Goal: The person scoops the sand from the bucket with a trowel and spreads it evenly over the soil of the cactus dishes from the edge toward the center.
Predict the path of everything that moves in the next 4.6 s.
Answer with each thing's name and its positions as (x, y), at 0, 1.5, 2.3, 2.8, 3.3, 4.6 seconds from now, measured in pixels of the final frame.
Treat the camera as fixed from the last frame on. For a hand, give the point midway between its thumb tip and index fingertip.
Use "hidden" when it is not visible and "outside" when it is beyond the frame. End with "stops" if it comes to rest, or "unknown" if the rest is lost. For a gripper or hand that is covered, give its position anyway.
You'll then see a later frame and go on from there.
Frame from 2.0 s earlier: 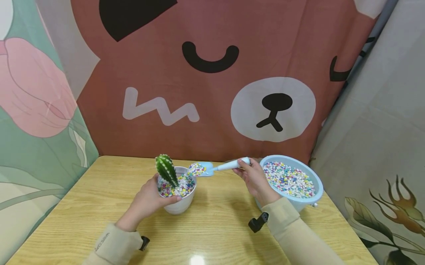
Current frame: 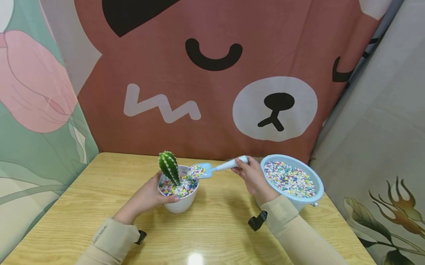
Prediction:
right hand: (238, 159) (238, 155) (238, 156) (237, 154) (236, 153) (234, 149)

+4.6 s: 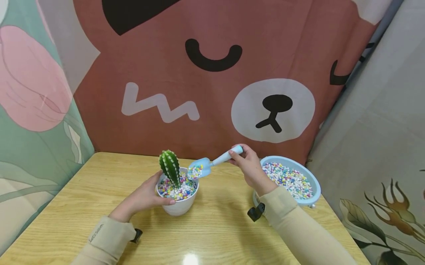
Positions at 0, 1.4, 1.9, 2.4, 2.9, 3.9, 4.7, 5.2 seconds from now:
light blue plastic trowel: (212, 163) (212, 163) (211, 163) (209, 161) (208, 161) (205, 158) (224, 153) (255, 157)
right hand: (232, 150) (233, 151) (231, 150) (227, 148) (226, 148) (222, 148) (249, 146) (282, 153)

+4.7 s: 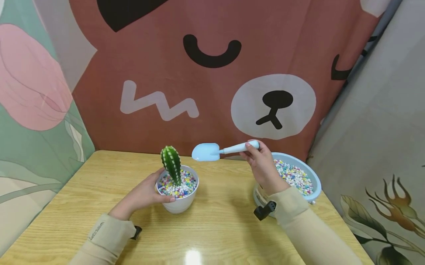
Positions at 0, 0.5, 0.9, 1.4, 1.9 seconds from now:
light blue plastic trowel: (223, 151) (255, 155) (273, 157) (301, 173) (303, 180)
right hand: (249, 143) (282, 150) (304, 156) (334, 174) (334, 180)

